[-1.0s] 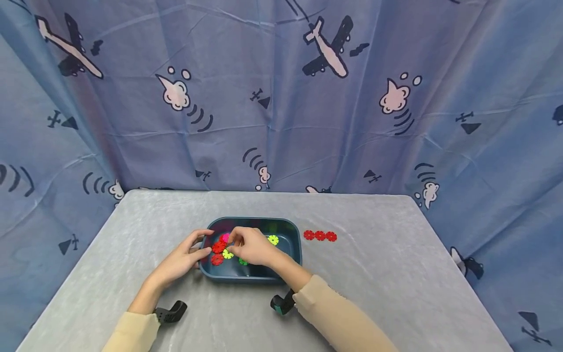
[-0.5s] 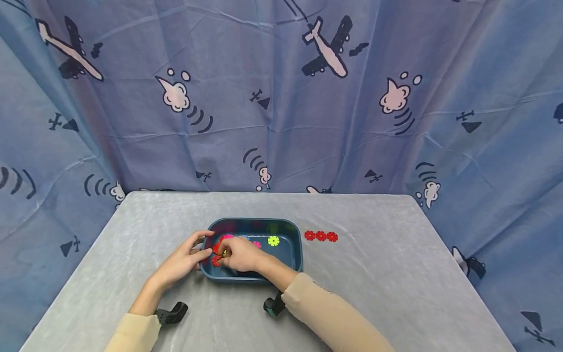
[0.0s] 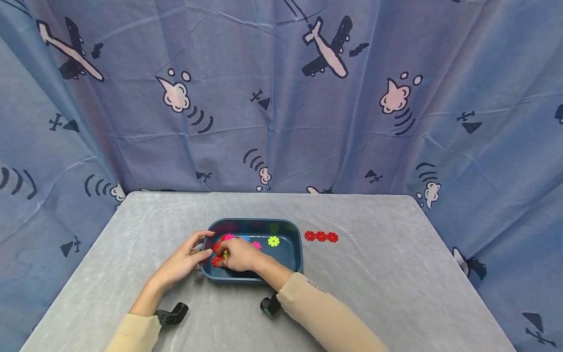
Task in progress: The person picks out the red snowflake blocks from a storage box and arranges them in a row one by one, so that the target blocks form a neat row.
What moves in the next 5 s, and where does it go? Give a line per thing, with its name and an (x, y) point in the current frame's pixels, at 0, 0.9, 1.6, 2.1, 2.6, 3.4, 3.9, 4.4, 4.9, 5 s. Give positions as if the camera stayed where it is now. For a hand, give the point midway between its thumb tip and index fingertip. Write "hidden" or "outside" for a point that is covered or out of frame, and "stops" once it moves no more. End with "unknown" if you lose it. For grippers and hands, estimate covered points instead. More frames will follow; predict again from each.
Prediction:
red snowflake block: (217, 262) (220, 267) (230, 260) (253, 250) (285, 239) (319, 227) (337, 230) (343, 238) stops
right hand: (227, 260) (230, 266) (240, 257) (263, 247) (295, 236) (334, 226) (352, 230) (357, 235) stops

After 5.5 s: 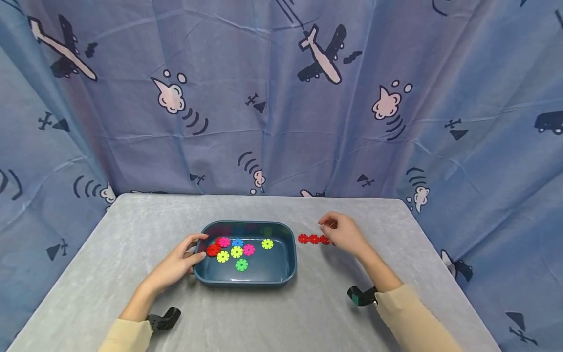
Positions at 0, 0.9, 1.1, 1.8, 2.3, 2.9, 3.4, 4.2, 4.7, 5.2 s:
red snowflake block: (213, 250) (213, 250) (213, 250) (213, 250) (213, 250) (212, 252) (216, 253) (239, 245) (267, 243) (304, 236)
right hand: (330, 225) (277, 227) (265, 228) (232, 238) (224, 246) (225, 250) (230, 250) (252, 243) (281, 240) (317, 235)

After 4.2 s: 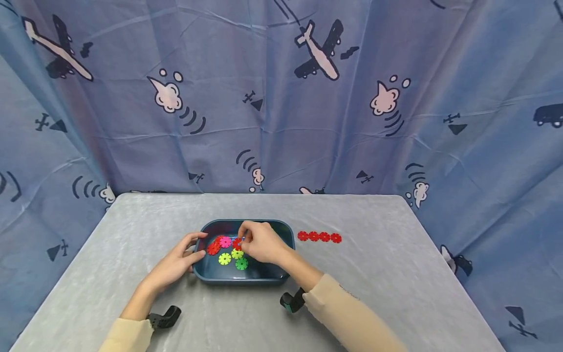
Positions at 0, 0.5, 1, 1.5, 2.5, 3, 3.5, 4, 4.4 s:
red snowflake block: (238, 243) (266, 241) (303, 234) (334, 230) (347, 238) stops
right hand: (251, 241) (280, 238) (316, 233) (347, 229) (359, 234) (349, 223) (321, 217) (290, 216) (265, 220)

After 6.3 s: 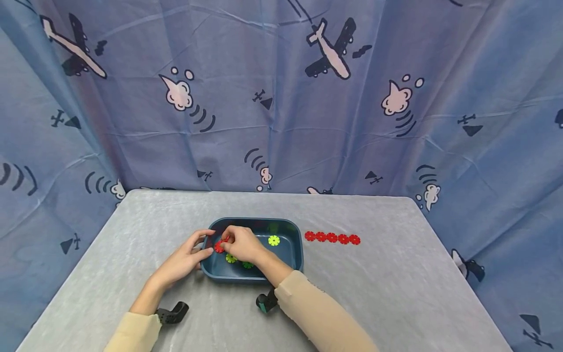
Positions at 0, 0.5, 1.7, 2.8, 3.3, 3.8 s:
red snowflake block: (222, 245) (221, 247) (220, 251) (228, 241) (255, 236) (295, 230)
right hand: (231, 243) (231, 245) (233, 248) (244, 239) (268, 233) (310, 226)

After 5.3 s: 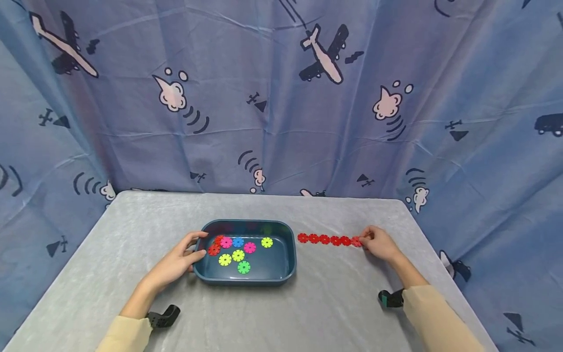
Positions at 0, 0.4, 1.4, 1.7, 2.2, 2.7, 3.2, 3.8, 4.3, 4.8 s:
right hand: (369, 239) (369, 237) (347, 230) (322, 228) (284, 228) (255, 233) (237, 236) (227, 245) (224, 248) (225, 252)

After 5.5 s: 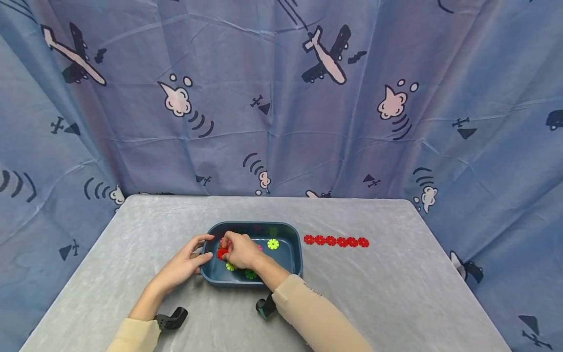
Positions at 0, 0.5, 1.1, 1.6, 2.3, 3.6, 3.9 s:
red snowflake block: (223, 253) (225, 251) (248, 251) (291, 237) (356, 226) (374, 244) (374, 244)
right hand: (232, 253) (237, 252) (259, 250) (301, 237) (367, 225) (386, 239) (381, 230)

